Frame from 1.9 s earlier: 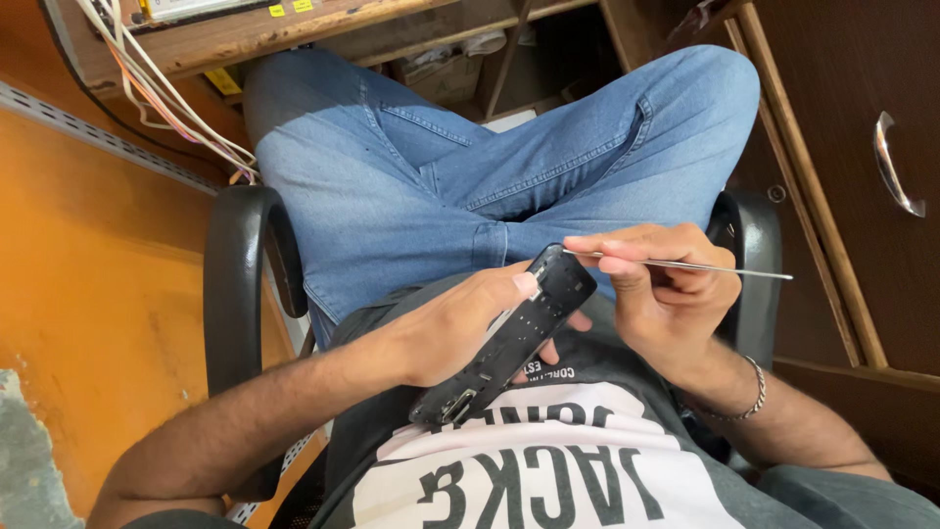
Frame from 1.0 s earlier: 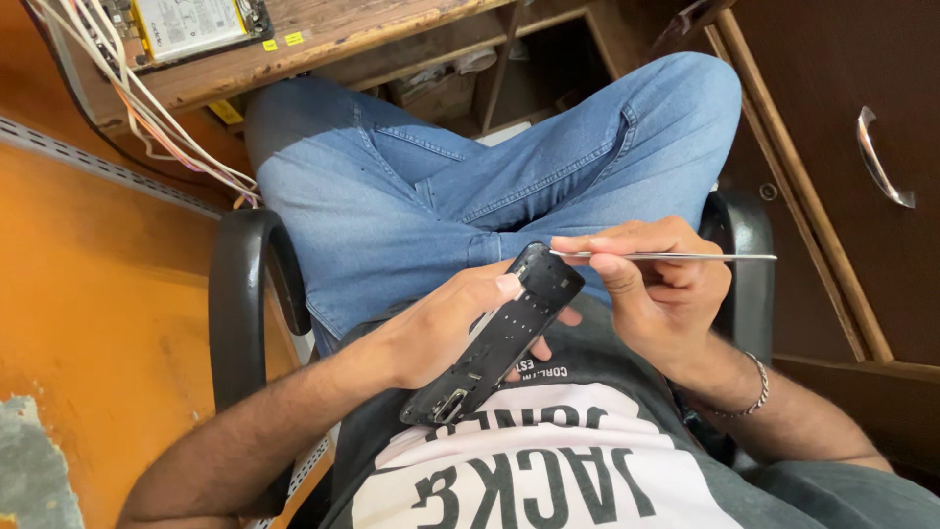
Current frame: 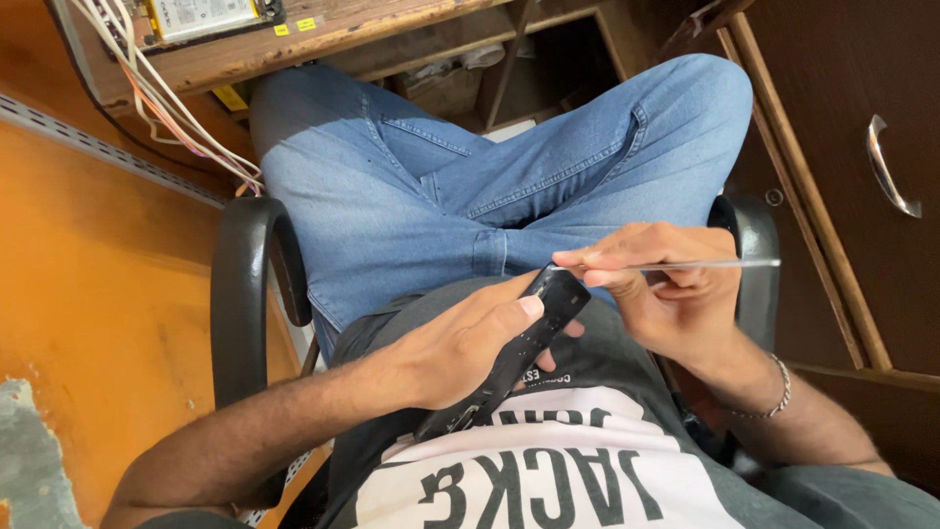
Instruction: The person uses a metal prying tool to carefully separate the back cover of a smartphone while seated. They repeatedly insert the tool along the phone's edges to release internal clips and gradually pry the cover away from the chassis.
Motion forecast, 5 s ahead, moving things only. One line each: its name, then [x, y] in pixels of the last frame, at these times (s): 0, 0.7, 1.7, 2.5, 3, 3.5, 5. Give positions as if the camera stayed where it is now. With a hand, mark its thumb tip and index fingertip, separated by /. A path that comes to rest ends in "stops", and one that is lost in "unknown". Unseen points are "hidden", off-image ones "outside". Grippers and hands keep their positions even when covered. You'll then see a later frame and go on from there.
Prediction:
metal tweezers (prying tool): [670, 266] [690, 259] [675, 265] [680, 265] [665, 273] stops
right hand: [595, 265]/[597, 268] [624, 268]/[622, 257] [597, 275]/[596, 266] [604, 268]/[607, 260] [591, 268]/[589, 257] [600, 262]/[598, 254] [589, 265]/[586, 256]

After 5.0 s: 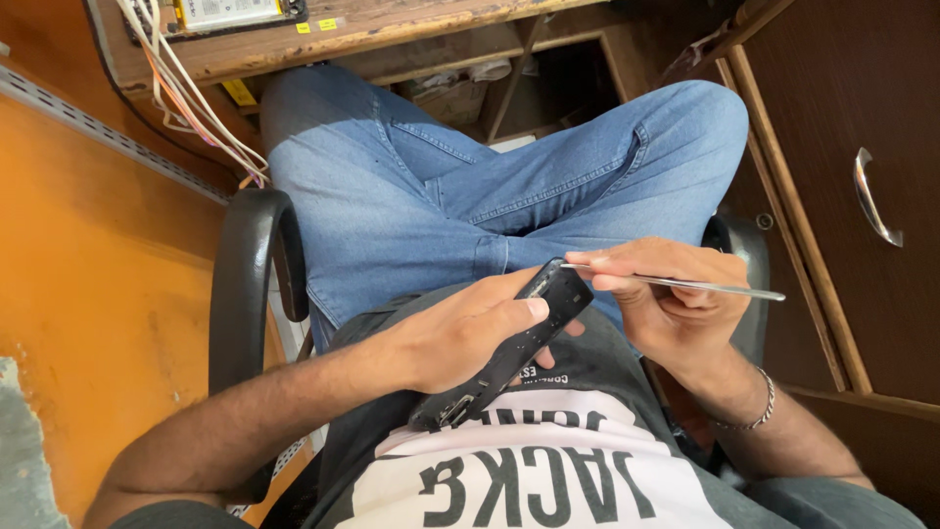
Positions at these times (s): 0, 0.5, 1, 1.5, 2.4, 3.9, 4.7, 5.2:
black smartphone: [507, 350] [507, 349] [504, 351] [507, 354] [504, 370] [502, 360] [493, 350] [492, 332]
metal tweezers (prying tool): [674, 282] [664, 284] [677, 290] [664, 279] [588, 289] [568, 306] [570, 288] [690, 160]
left hand: [536, 309]/[582, 276] [543, 311]/[588, 282] [540, 312]/[588, 280] [542, 316]/[587, 284] [540, 318]/[574, 308] [537, 296]/[564, 316] [527, 256]/[574, 311] [514, 241]/[574, 265]
right hand: [600, 271]/[598, 262] [597, 275]/[596, 264] [602, 273]/[602, 264] [592, 277]/[593, 269] [586, 284]/[558, 274] [576, 289]/[556, 259] [556, 283]/[563, 257] [646, 150]/[634, 166]

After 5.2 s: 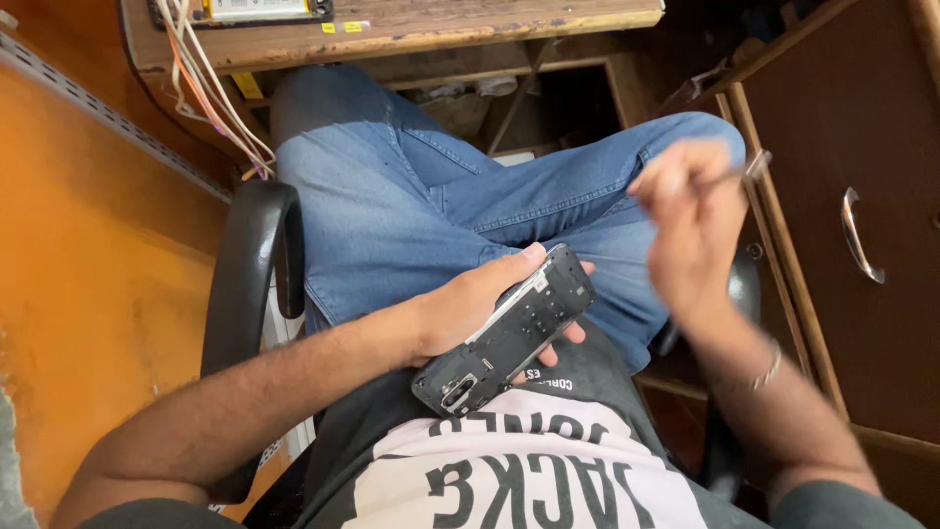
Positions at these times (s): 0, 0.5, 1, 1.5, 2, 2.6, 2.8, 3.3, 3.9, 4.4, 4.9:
black smartphone: [504, 332] [497, 327] [503, 318] [516, 327] [521, 337] [520, 340] [519, 339] [518, 348] [521, 344] [518, 346] [517, 361]
metal tweezers (prying tool): [712, 181] [738, 108] [761, 46] [708, 241] [697, 255] [706, 246] [702, 245] [675, 244] [678, 240] [683, 246] [663, 265]
left hand: [534, 245]/[587, 273] [529, 242]/[580, 269] [524, 256]/[591, 264] [545, 247]/[595, 303] [547, 230]/[599, 312] [553, 270]/[596, 319] [555, 273]/[594, 323] [565, 284]/[590, 335] [565, 283]/[594, 331] [562, 285]/[592, 331] [565, 337]/[598, 332]
right hand: [671, 167]/[657, 182] outside [763, 36]/[713, 64] [656, 249]/[656, 238] [638, 252]/[641, 242] [646, 258]/[645, 246] [639, 258]/[637, 247] [619, 262]/[618, 259] [629, 264]/[626, 263] [623, 265]/[621, 264] [603, 281]/[606, 286]

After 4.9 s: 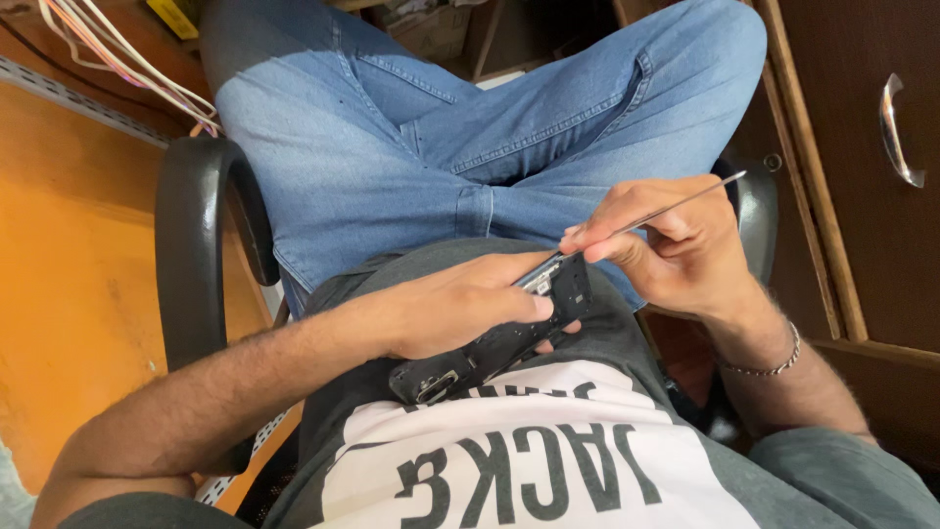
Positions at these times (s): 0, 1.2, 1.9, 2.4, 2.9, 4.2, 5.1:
black smartphone: [495, 336] [495, 324] [496, 319] [492, 317] [498, 338] [492, 316] [503, 328]
metal tweezers (prying tool): [654, 215] [656, 184] [710, 177] [627, 241] [592, 268] [757, 132] [676, 191]
left hand: [545, 307]/[586, 295] [534, 308]/[588, 288] [532, 306]/[585, 281] [524, 302]/[581, 265] [528, 311]/[587, 280] [528, 300]/[586, 240] [541, 294]/[557, 283]
right hand: [584, 240]/[588, 244] [617, 216]/[604, 213] [651, 201]/[641, 198] [589, 237]/[578, 216] [557, 248]/[575, 242] [801, 110]/[728, 139] [634, 210]/[629, 207]

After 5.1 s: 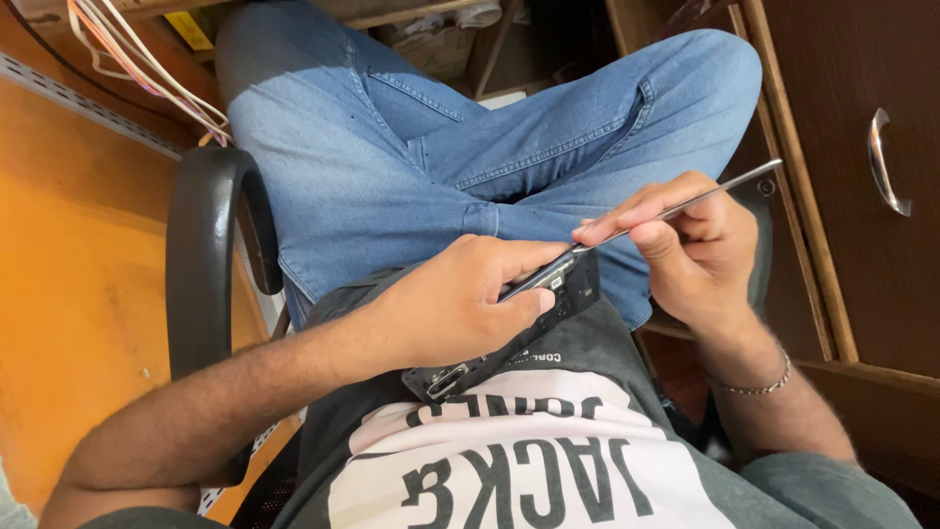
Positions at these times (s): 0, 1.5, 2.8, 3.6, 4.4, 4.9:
metal tweezers (prying tool): [679, 206] [678, 219] [666, 221] [674, 239] [671, 193] [690, 183]
left hand: [546, 300]/[560, 291] [550, 303]/[572, 285] [550, 307]/[581, 276] [549, 298]/[583, 273] [546, 293]/[579, 274] [550, 295]/[590, 261]
right hand: [638, 222]/[632, 219] [630, 244]/[623, 235] [632, 250]/[615, 241] [606, 252]/[607, 248] [641, 215]/[620, 212] [669, 198]/[646, 201]

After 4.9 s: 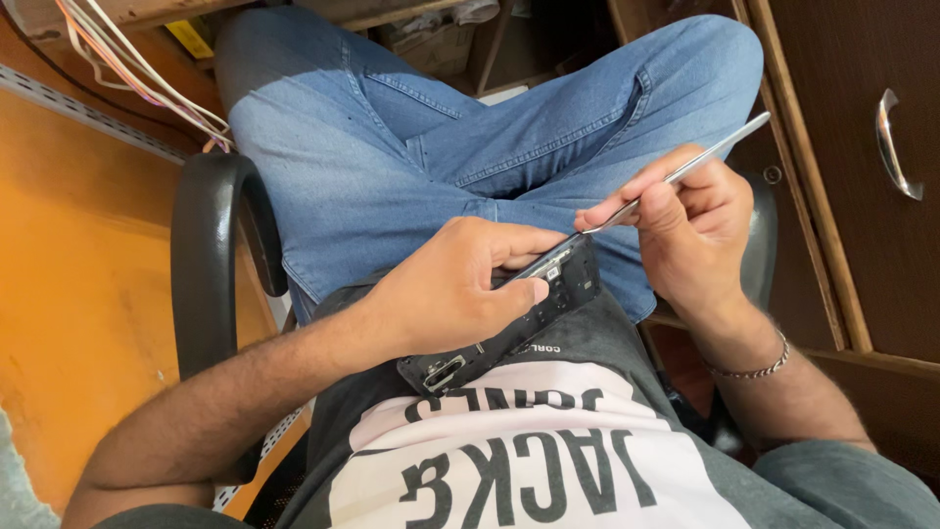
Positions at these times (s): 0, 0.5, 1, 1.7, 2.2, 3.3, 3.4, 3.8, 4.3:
black smartphone: [504, 323] [502, 329] [504, 342] [501, 347] [499, 343] [501, 327] [503, 329] [507, 344] [506, 342]
metal tweezers (prying tool): [676, 173] [668, 213] [648, 212] [634, 235] [633, 234] [662, 223] [662, 228] [647, 255] [645, 240]
left hand: [540, 290]/[580, 256] [540, 292]/[574, 265] [542, 304]/[544, 291] [539, 305]/[567, 279] [541, 300]/[566, 280] [539, 292]/[575, 254] [538, 295]/[573, 257] [542, 305]/[560, 287] [547, 307]/[564, 286]
right hand: [655, 189]/[634, 193] [614, 229]/[609, 226] [598, 238]/[595, 233] [576, 256]/[575, 257] [579, 259]/[568, 258] [614, 244]/[598, 235] [605, 250]/[593, 238] [584, 268]/[582, 266] [582, 257]/[579, 256]

